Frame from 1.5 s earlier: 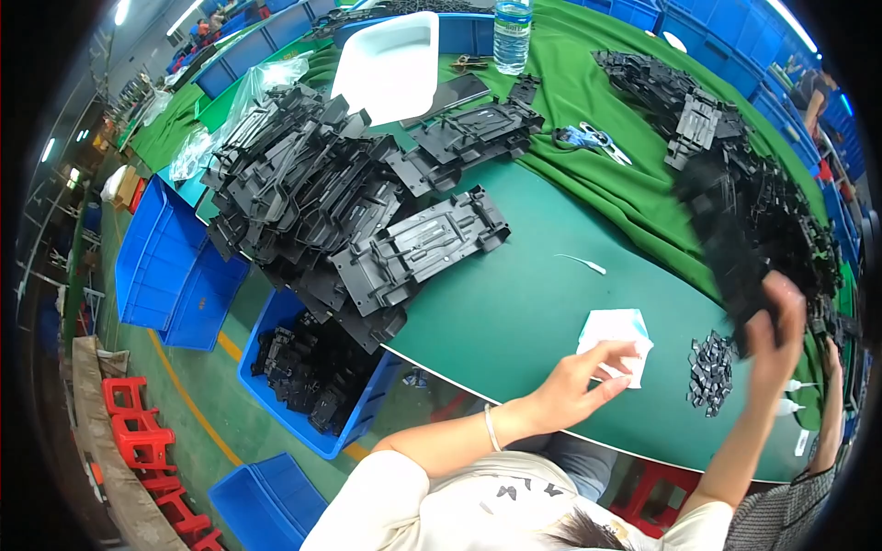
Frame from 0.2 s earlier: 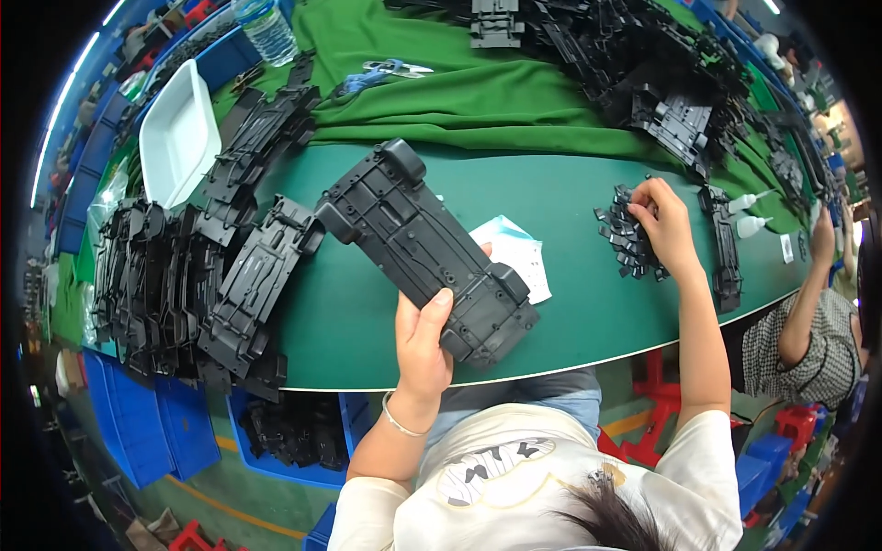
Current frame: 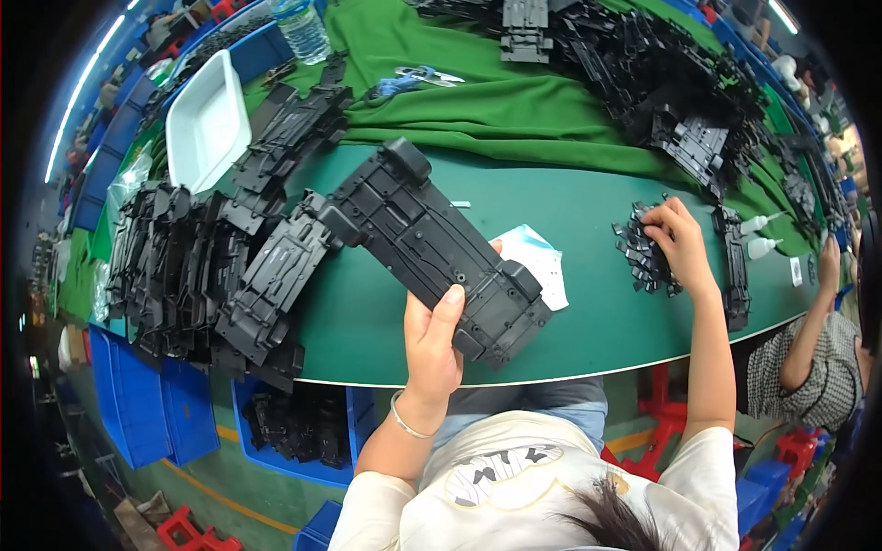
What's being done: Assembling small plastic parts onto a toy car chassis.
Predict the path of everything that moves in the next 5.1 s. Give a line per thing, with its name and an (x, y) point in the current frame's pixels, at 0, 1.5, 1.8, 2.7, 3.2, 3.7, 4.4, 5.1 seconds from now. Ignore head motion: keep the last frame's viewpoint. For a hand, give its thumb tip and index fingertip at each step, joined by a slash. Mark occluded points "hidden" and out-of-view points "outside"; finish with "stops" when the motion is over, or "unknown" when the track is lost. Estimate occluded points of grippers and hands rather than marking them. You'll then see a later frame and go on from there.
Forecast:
black toy car chassis: (433, 251) (491, 236) (461, 278) (405, 338) (405, 339) (404, 338) (452, 346) (470, 369)
small black plastic part: hidden hidden hidden (553, 275) hidden hidden (582, 287) (550, 295)
left hand: (461, 289)/(459, 238) (481, 249)/(514, 231) (505, 358)/(481, 309) (471, 370)/(457, 335) (471, 373)/(465, 343) (472, 372)/(467, 344) (541, 358)/(528, 326) (560, 349)/(538, 308)
right hand: (653, 231)/(654, 223) (605, 227)/(590, 241) (587, 253)/(574, 268) (566, 278)/(564, 270) (554, 283)/(548, 277) (562, 280)/(555, 272) (589, 299)/(589, 279) (559, 306)/(564, 290)

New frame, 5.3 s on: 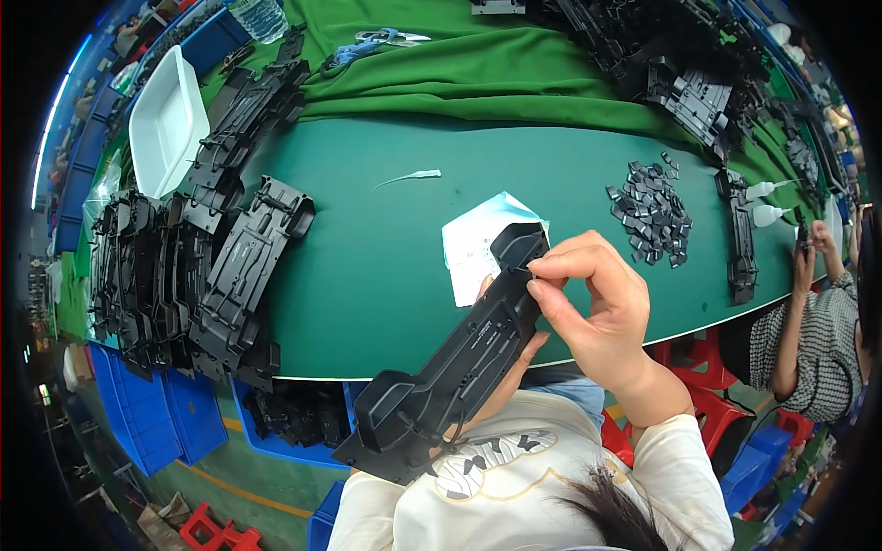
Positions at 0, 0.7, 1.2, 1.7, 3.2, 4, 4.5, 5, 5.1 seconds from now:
black toy car chassis: (449, 355) (451, 354) (455, 360) (460, 362) (484, 371) (438, 358) (416, 340) (375, 336) (374, 336)
small black plastic part: hidden hidden hidden hidden hidden hidden (638, 199) (609, 219) (595, 226)
left hand: (547, 330)/(520, 286) (547, 337)/(510, 272) (545, 339)/(503, 277) (542, 341)/(504, 276) (544, 332)/(507, 269) (538, 347)/(524, 331) (501, 337)/(489, 316) (450, 326)/(437, 304) (452, 326)/(439, 305)

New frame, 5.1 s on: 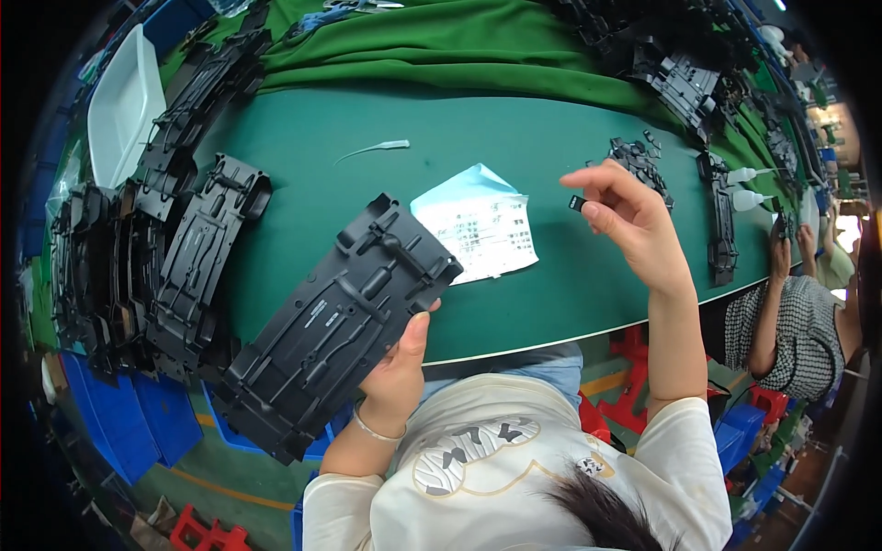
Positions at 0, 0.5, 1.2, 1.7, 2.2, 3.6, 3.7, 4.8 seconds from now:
black toy car chassis: (338, 328) (340, 329) (346, 330) (347, 329) (360, 339) (394, 368) (390, 372) (405, 372)
small black plastic part: (576, 202) (518, 234) hidden hidden (522, 243) (471, 311) stops
left hand: (423, 312)/(408, 290) (431, 312)/(425, 290) (438, 312)/(434, 288) (442, 311)/(435, 290) (463, 320)/(451, 306) (475, 306)/(438, 261) (471, 310)/(432, 261) (485, 313)/(430, 261)
right hand: (587, 207)/(585, 199) (534, 232)/(527, 221) (529, 233)/(514, 219) (531, 234)/(521, 224) (534, 242)/(532, 230) (491, 317)/(484, 304) stops

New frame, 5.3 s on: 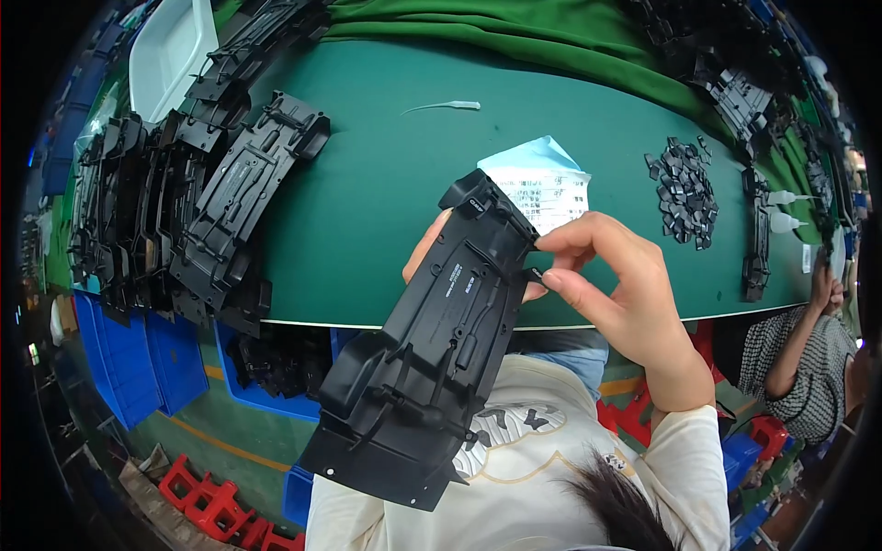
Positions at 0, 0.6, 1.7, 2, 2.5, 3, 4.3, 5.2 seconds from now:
black toy car chassis: (438, 335) (426, 334) (410, 20) stops
black toy car chassis: hidden hidden outside outside outside outside (442, 198) (354, 259)
left hand: (543, 281)/(498, 212) (543, 298)/(491, 213) (517, 277)/(486, 217) (513, 280)/(499, 237) (518, 277)/(510, 240) (528, 291)/(528, 266) (461, 246)/(442, 203) (370, 246)/(395, 229)
right hand: (553, 280)/(558, 259) (554, 271)/(560, 262) outside outside outside outside (681, 150)/(685, 146) (507, 370)/(505, 364)

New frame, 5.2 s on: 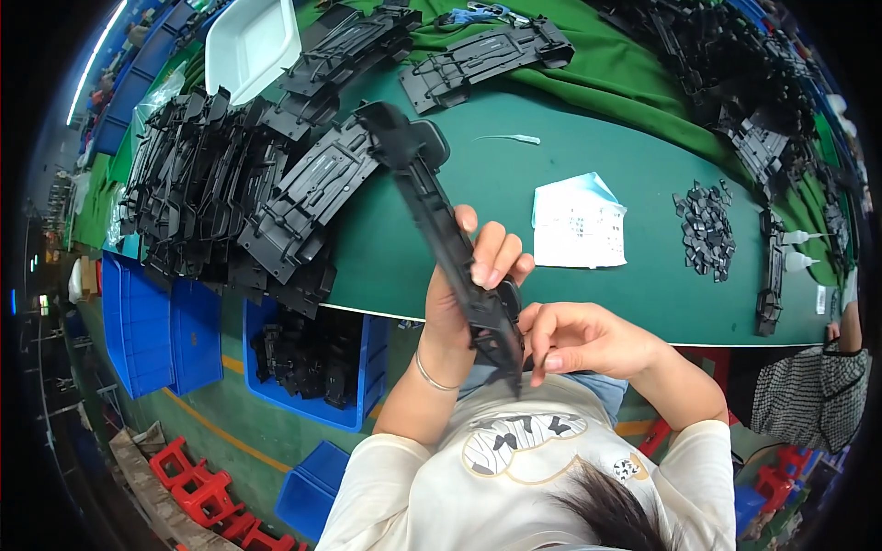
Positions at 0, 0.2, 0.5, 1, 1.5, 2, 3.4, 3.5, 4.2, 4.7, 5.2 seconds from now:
black toy car chassis: (448, 245) (470, 227) (493, 253) (498, 251) (497, 246) (498, 247) (525, 261) (526, 258) (523, 257) (574, 279) (610, 287)
small black plastic part: hidden hidden (609, 321) (610, 238) (599, 234) (602, 233) (624, 225) (613, 228) (628, 227) (641, 227) (611, 217)
left hand: (449, 244)/(471, 234) (462, 249)/(460, 208) (505, 275)/(491, 232) (479, 262)/(486, 231) (485, 270)/(487, 233) (487, 271)/(487, 235) (496, 288)/(493, 237) (497, 288)/(494, 234) (503, 286)/(499, 233) (521, 313)/(543, 278) (573, 308)/(585, 277)
right hand: (547, 368)/(545, 363) (573, 348)/(575, 335) (616, 318)/(613, 311) (622, 242)/(619, 228) (613, 242)/(612, 232) (618, 244)/(617, 234) (634, 224)/(627, 221) (623, 233)/(620, 226) (617, 236)/(618, 226) (654, 224)/(652, 215) (620, 226)/(616, 211)

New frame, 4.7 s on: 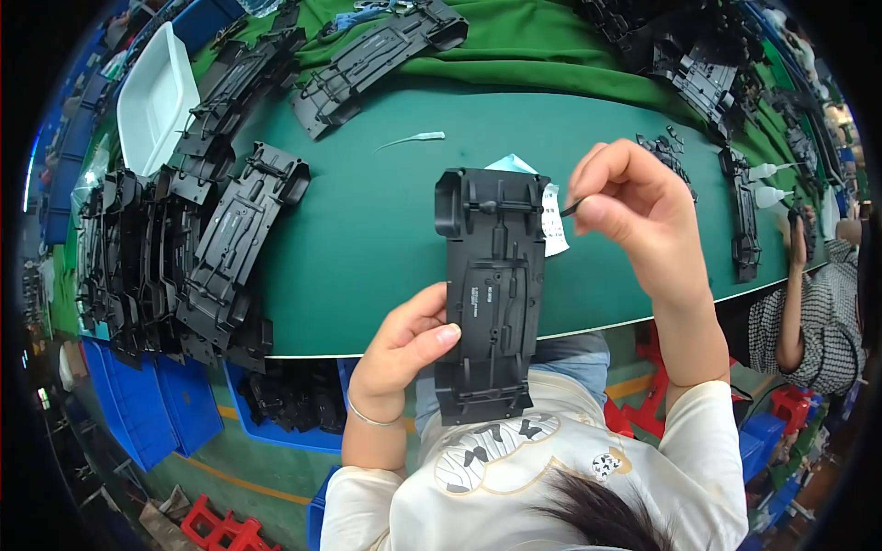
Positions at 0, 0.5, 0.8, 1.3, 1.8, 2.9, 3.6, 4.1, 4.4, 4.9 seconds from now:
black toy car chassis: (491, 295) (526, 304) (530, 300) (534, 298) (538, 297) (535, 297) (535, 300) (535, 302) (526, 293) (506, 323)
small black plastic part: (569, 209) (533, 204) (536, 202) (526, 207) (525, 208) (532, 209) (531, 215) hidden hidden hidden
left hand: (454, 331)/(476, 283) (504, 321)/(520, 274) (512, 318)/(528, 275) unknown
right hand: (584, 204)/(581, 192) (545, 212)/(538, 195) (556, 209)/(543, 190) (555, 210)/(538, 196) (555, 210)/(539, 196) (558, 218)/(554, 204) (557, 222)/(552, 209) (556, 223)/(551, 214) (563, 225)/(553, 187) (627, 200)/(598, 184)

